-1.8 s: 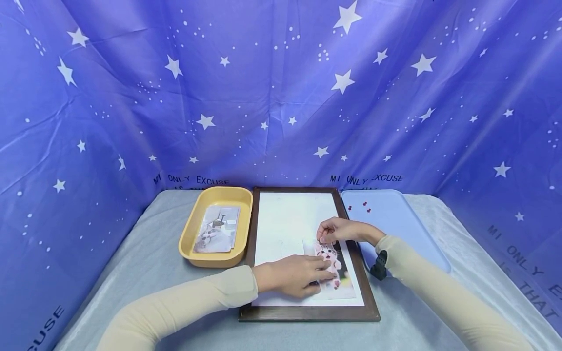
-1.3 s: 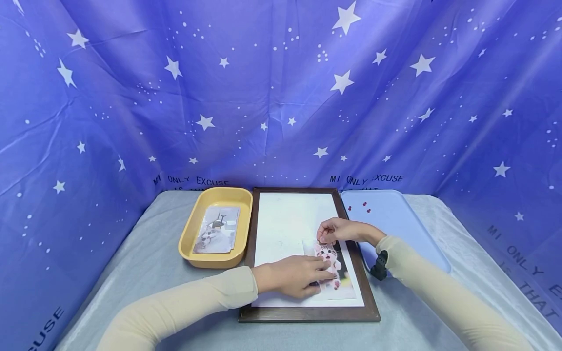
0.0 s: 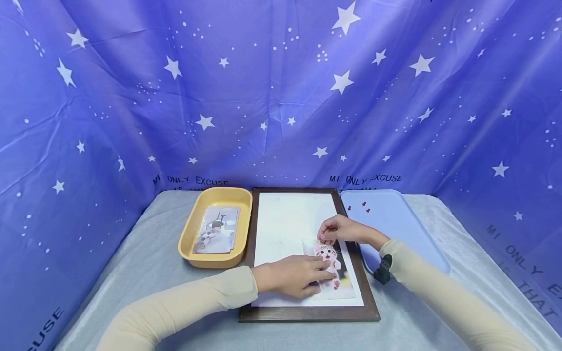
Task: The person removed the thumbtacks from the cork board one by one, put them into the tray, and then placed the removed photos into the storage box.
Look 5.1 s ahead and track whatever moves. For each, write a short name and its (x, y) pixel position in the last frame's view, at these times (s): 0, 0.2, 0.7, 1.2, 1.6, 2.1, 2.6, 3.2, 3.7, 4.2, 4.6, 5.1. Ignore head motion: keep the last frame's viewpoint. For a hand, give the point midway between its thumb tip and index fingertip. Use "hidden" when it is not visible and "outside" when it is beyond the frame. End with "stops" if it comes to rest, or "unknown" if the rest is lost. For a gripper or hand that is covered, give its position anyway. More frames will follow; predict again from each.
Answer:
red thumbtack: (321, 241) (320, 240) (321, 237) (325, 227) (333, 212) (351, 197) (364, 196) (364, 201) (362, 205) (361, 209) (359, 211) (358, 213)
right hand: (325, 240) (325, 239) (325, 237) (330, 228) (338, 212) (356, 197) (368, 194) (369, 199) (366, 203) (366, 207) (364, 209) (362, 212)

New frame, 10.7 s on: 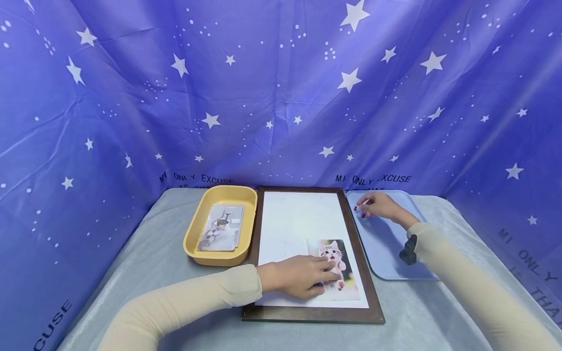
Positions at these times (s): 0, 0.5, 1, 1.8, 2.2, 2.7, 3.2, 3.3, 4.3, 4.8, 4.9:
right hand: (364, 207) (339, 219) (328, 234) (327, 238) (329, 239) stops

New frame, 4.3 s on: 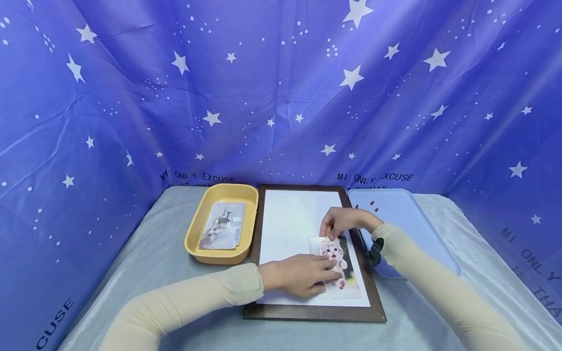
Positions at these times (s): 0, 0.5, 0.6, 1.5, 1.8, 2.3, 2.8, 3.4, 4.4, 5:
kitten photo: (334, 267) (334, 267) (334, 267) (334, 267) (334, 267) (333, 266) (332, 262) (320, 245) (277, 203) (257, 199)
right hand: (332, 240) (333, 241) (332, 241) (333, 241) (333, 241) (333, 240) (335, 236) (332, 218) (301, 183) (278, 177)

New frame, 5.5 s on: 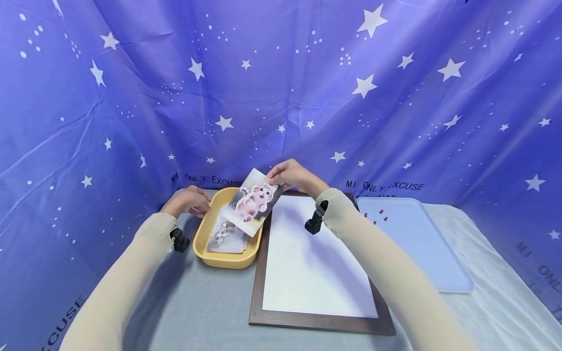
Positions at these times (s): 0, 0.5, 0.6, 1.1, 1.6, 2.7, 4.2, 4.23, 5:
kitten photo: (252, 203) (242, 210) (241, 212) (237, 219) (233, 224) (232, 226) (230, 230) stops
right hand: (271, 181) (258, 188) (255, 190) (248, 195) (243, 200) (248, 203) stops

